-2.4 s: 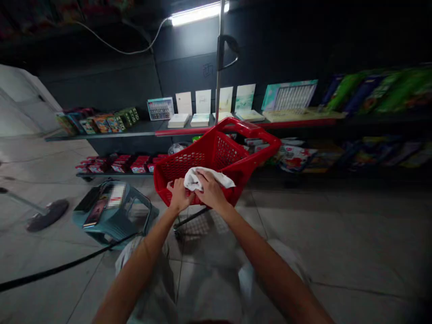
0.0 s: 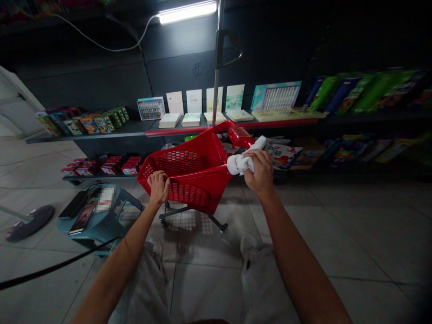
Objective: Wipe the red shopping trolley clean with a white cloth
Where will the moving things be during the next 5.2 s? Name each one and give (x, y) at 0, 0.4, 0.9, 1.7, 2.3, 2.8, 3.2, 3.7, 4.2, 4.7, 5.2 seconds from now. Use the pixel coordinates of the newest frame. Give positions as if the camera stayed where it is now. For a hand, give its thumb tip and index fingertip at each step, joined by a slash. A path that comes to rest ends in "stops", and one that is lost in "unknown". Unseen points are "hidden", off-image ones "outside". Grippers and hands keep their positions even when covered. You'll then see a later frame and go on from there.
white cloth: (243, 160) (239, 166) (219, 188) (213, 188) (228, 165) (246, 151) (235, 158) (221, 146) (209, 151) (192, 159) (236, 148)
left hand: (168, 180)/(168, 177) (196, 191)/(196, 177) (207, 199)/(194, 176) (200, 195)/(187, 172) (187, 193)/(176, 171) (187, 192)/(174, 170) (189, 192)/(174, 170) (187, 192)/(173, 170) (184, 190)/(168, 169) (178, 189)/(167, 170) (179, 190)/(167, 170)
right hand: (245, 167)/(241, 159) (239, 171)/(237, 166) (224, 196)/(214, 183) (217, 200)/(205, 185) (232, 171)/(225, 160) (246, 159)/(246, 147) (235, 166)/(230, 155) (227, 151)/(222, 146) (210, 150)/(212, 148) (201, 160)/(198, 158) (244, 150)/(233, 146)

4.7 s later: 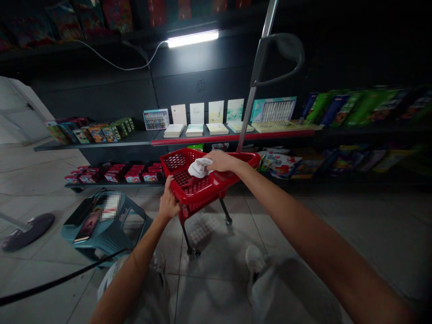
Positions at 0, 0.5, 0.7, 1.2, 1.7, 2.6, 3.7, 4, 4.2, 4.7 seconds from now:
white cloth: (200, 167) (242, 158) (233, 162) (218, 168) (219, 171) (241, 174) (249, 186) (246, 188) (236, 192) (208, 200)
left hand: (185, 197)/(175, 178) (186, 197)/(175, 178) (185, 198)/(174, 178) (195, 208)/(184, 194) (195, 202)/(193, 194) (170, 200)/(170, 197) (160, 191)/(162, 191) (156, 188)/(160, 188) (155, 187)/(160, 182) (189, 191)/(197, 189)
right hand: (209, 169)/(205, 167) (250, 160)/(238, 156) (238, 168)/(230, 160) (214, 177)/(213, 169) (221, 181)/(217, 173) (244, 177)/(243, 175) (256, 188)/(252, 185) (251, 190)/(247, 187) (241, 193)/(239, 190) (211, 208)/(209, 199)

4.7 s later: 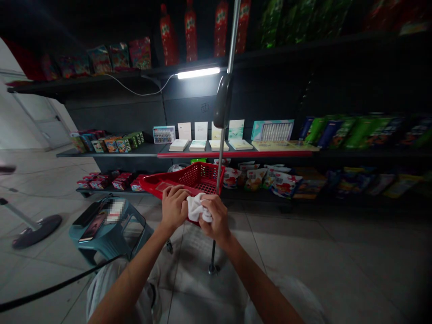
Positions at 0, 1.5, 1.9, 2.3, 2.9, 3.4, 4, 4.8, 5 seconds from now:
red shopping trolley: (193, 187) (190, 195) (192, 195) (191, 193) (194, 192) (194, 189) (187, 192) (190, 194) (189, 195)
white cloth: (198, 208) (203, 182) (197, 141) (193, 191) (196, 189) (193, 188) (193, 193) (217, 197) (218, 198)
left hand: (184, 200)/(192, 198) (165, 191)/(170, 196) (165, 190)/(171, 195) (163, 188)/(169, 194) (154, 181)/(159, 188) (167, 192)/(166, 188) (176, 199)/(166, 189) (169, 200)/(158, 189) (167, 201)/(156, 190)
right hand: (200, 215)/(199, 207) (201, 189)/(206, 176) (194, 148)/(204, 129) (192, 195)/(195, 183) (197, 202)/(193, 197) (198, 199)/(193, 189) (196, 199)/(190, 187) (219, 200)/(215, 192) (222, 202)/(216, 194)

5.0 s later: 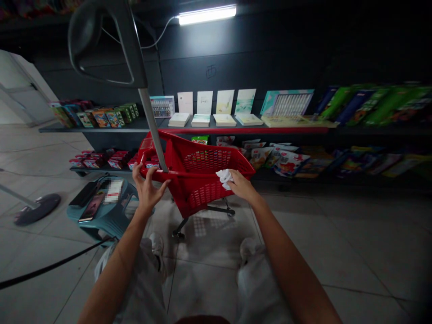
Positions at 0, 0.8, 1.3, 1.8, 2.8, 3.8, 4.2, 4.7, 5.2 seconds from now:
white cloth: (225, 177) (233, 178) (233, 178) (233, 178) (203, 181) (188, 179) (224, 177) (239, 171) (239, 174)
left hand: (169, 181)/(156, 169) (168, 183)/(154, 169) (168, 183)/(152, 165) (167, 184)/(152, 166) (167, 184)/(157, 172) (174, 184)/(164, 173) stops
right hand: (229, 181)/(223, 173) (237, 182)/(232, 172) (236, 183)/(231, 173) (236, 183)/(231, 173) (206, 184)/(202, 174) (190, 189)/(185, 172) (227, 183)/(222, 171) (240, 173)/(239, 168) (240, 177)/(241, 167)

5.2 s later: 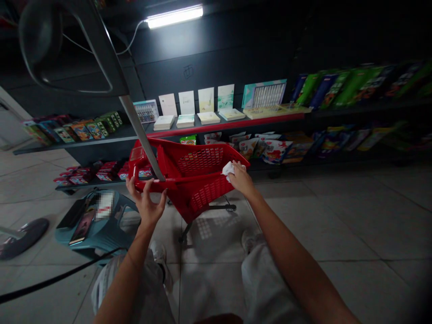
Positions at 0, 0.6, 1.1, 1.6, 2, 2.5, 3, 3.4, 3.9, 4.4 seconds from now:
white cloth: (229, 169) (196, 178) (201, 177) (211, 176) (219, 176) (210, 177) (205, 177) (204, 178) (207, 177) (229, 171)
right hand: (230, 173)/(230, 163) (195, 182)/(189, 174) (203, 181)/(196, 173) unknown

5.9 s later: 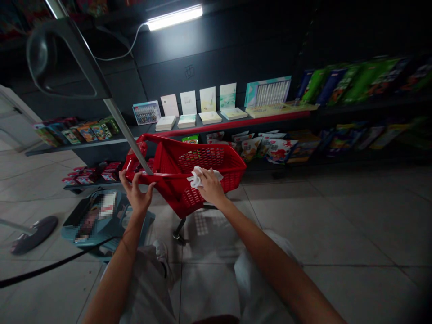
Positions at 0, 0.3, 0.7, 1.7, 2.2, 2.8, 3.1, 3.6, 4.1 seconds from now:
white cloth: (200, 177) (195, 179) (216, 184) (205, 172) (223, 169) (196, 176) (225, 171) (229, 171) (225, 171)
right hand: (199, 185)/(193, 171) (186, 189)/(188, 171) (215, 171)/(210, 166) (199, 175)/(201, 171) (215, 170)/(220, 169) (195, 186)/(194, 177) (226, 179)/(223, 172) (233, 179)/(230, 172) (230, 179)/(227, 170)

